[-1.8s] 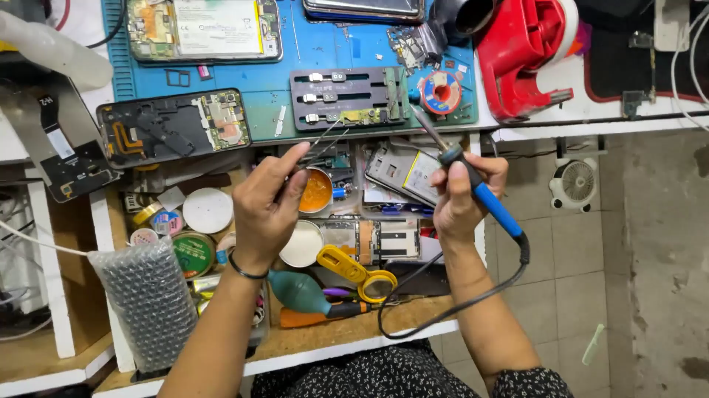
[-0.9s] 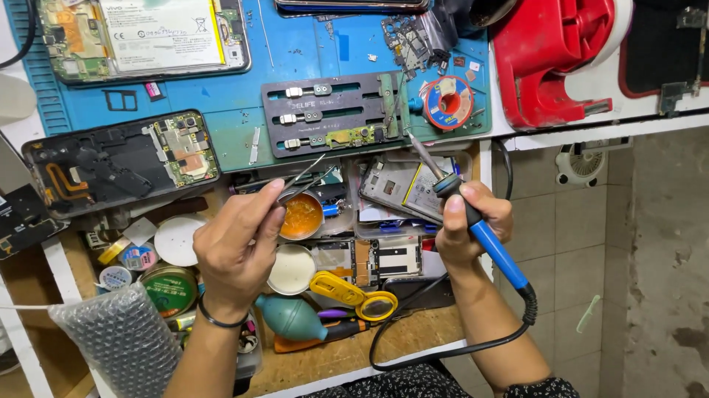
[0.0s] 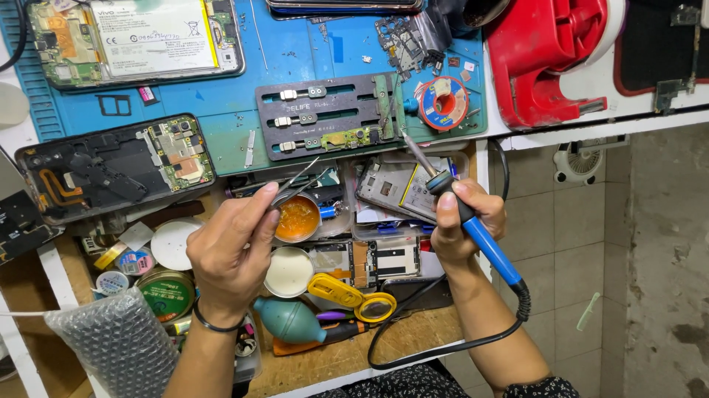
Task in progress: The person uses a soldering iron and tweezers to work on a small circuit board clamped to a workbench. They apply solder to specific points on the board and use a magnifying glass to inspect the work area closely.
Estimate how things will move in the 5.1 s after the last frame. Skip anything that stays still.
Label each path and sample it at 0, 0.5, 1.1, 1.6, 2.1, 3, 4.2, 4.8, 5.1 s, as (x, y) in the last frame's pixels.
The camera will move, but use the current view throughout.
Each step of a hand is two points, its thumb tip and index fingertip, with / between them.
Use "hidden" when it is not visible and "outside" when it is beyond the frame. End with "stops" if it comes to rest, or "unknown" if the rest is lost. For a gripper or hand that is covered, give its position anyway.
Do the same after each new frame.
blue-handled soldering iron: (463, 214) (464, 214) (500, 184) (505, 172) (449, 209) (430, 214) (421, 213) stops
metal tweezers: (291, 185) (290, 185) (293, 185) (291, 187) (316, 175) (323, 167) stops
left hand: (271, 210)/(273, 188) (272, 210)/(274, 187) (274, 211)/(276, 189) (271, 213)/(274, 191) (296, 196)/(304, 180) (300, 192)/(314, 170) stops
right hand: (450, 195)/(454, 190) (451, 195)/(456, 190) (510, 170)/(501, 178) (502, 152)/(502, 148) (430, 196)/(442, 186) (415, 209)/(424, 197) (403, 209)/(413, 196) (411, 211)/(418, 198) (409, 211)/(417, 199)

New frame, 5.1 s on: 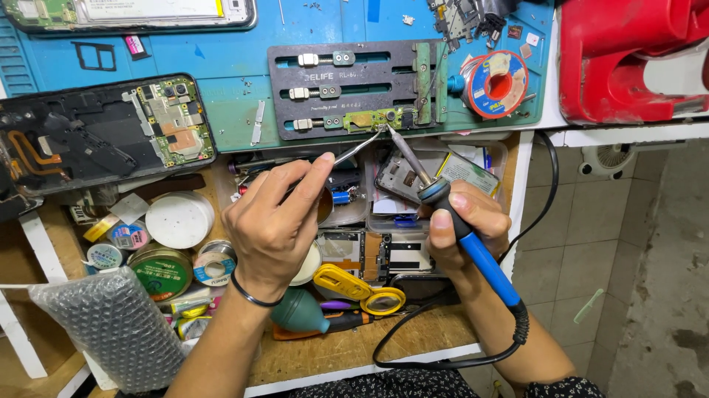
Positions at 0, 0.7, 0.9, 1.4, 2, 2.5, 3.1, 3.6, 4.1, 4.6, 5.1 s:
blue-handled soldering iron: (456, 222) (458, 222) (459, 223) (459, 223) (485, 231) (518, 223) (508, 219) (509, 219) (470, 226) (466, 222) (461, 221)
right hand: (440, 217)/(450, 202) (435, 216)/(448, 201) (440, 218)/(451, 205) (439, 218)/(453, 204) (470, 233)/(484, 216) (510, 213)/(516, 202) (497, 207)/(505, 197) (500, 212)/(508, 198) (451, 216)/(461, 205) (449, 216)/(457, 203) (442, 215)/(452, 202)

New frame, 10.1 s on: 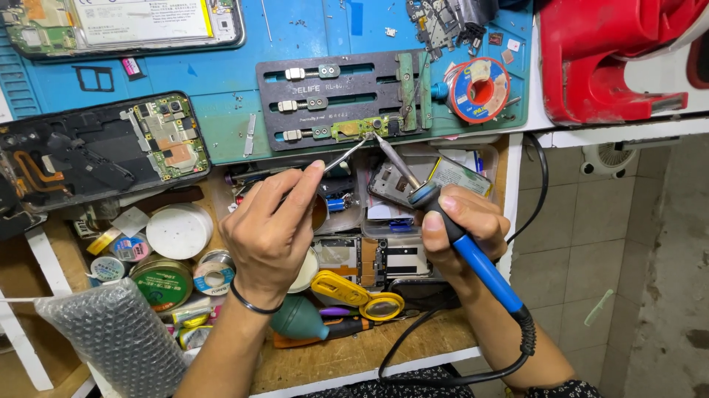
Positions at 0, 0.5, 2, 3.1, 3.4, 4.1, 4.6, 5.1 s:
blue-handled soldering iron: (450, 224) (451, 225) (450, 226) (557, 258) (561, 272) (560, 257) (571, 264) (637, 296)
metal tweezers: (333, 163) (334, 162) (335, 162) (380, 261) (396, 241) (422, 245) stops
yellow folding magnifying glass: (357, 296) (357, 296) (357, 296) (357, 296) (357, 296) (370, 299) (366, 301) (314, 290)
left hand: (305, 186)/(322, 167) (306, 187)/(322, 168) (306, 186)/(323, 167) (350, 273)/(367, 266) (371, 259)/(382, 264) (366, 308)/(388, 294) (368, 310)/(376, 318) (309, 308)/(293, 318)
right hand: (427, 219)/(439, 207) (430, 220)/(442, 208) (429, 220)/(443, 209) (554, 252)/(571, 241) (554, 257)/(570, 244) (554, 251)/(570, 236) (564, 260)/(582, 248) (640, 278)/(648, 261)

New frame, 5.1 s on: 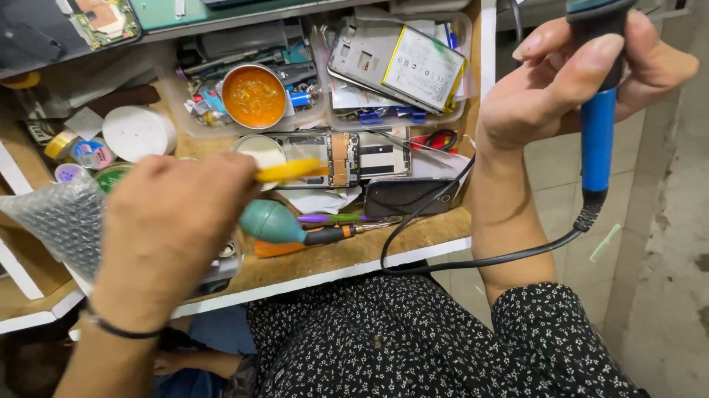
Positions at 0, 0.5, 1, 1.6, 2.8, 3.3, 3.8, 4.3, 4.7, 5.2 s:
blue-handled soldering iron: (599, 77) (494, 53) (435, 54) (426, 52) (416, 46) (416, 45) (418, 48) (414, 43) stops
yellow folding magnifying glass: (277, 171) outside (296, 21) (311, 39) stops
left hand: (264, 173)/(244, 178) outside (293, 50)/outside (291, 52)/(255, 1) (289, 53)/(260, 4) (290, 52)/(257, 2) (287, 51)/(257, 2) (288, 51)/(255, 0) (288, 51)/(256, 3) (290, 54)/(260, 4)
right hand: (601, 50)/(611, 28) (487, 41)/(503, 32) (417, 41)/(434, 34) (413, 44)/(428, 33) (400, 39)/(415, 31) (399, 38)/(415, 29) (402, 40)/(418, 31) (395, 36)/(410, 28) stops

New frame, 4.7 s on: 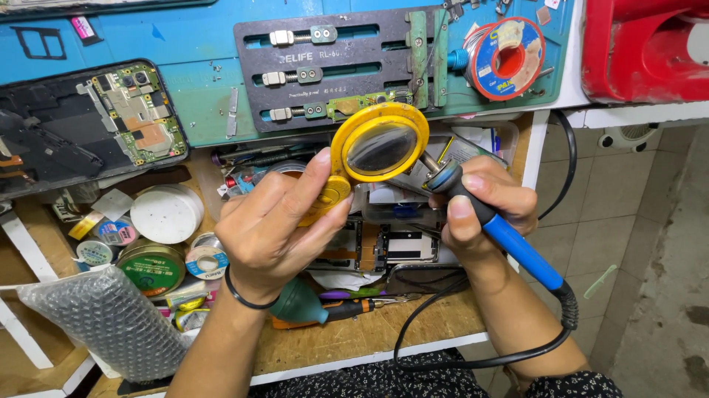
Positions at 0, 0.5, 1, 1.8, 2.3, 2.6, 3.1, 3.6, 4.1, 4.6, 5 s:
blue-handled soldering iron: (480, 208) (481, 211) (481, 210) (489, 217) (485, 216) (482, 214) (480, 214) (483, 221) (471, 227) (476, 229) (542, 248)
yellow folding magnifying glass: (359, 160) (361, 161) (361, 161) (359, 159) (359, 161) (358, 161) (358, 161) (356, 162) (353, 167) (321, 199) (281, 333)
left hand: (342, 186)/(321, 159) (343, 187)/(324, 157) (343, 185)/(323, 159) (342, 185)/(324, 155) (341, 185)/(323, 157) (341, 186)/(323, 158) (341, 186)/(323, 158) (341, 187)/(320, 159) (334, 187)/(319, 162) (314, 219)/(278, 192) (292, 303)/(267, 283)
right hand: (461, 198)/(476, 190) (463, 203)/(478, 192) (463, 200)/(479, 191) (471, 207)/(485, 196) (465, 206)/(480, 196) (464, 203)/(479, 195) (463, 202)/(477, 195) (464, 210)/(478, 202) (451, 218)/(462, 207) (461, 220)/(476, 210) (529, 245)/(539, 226)

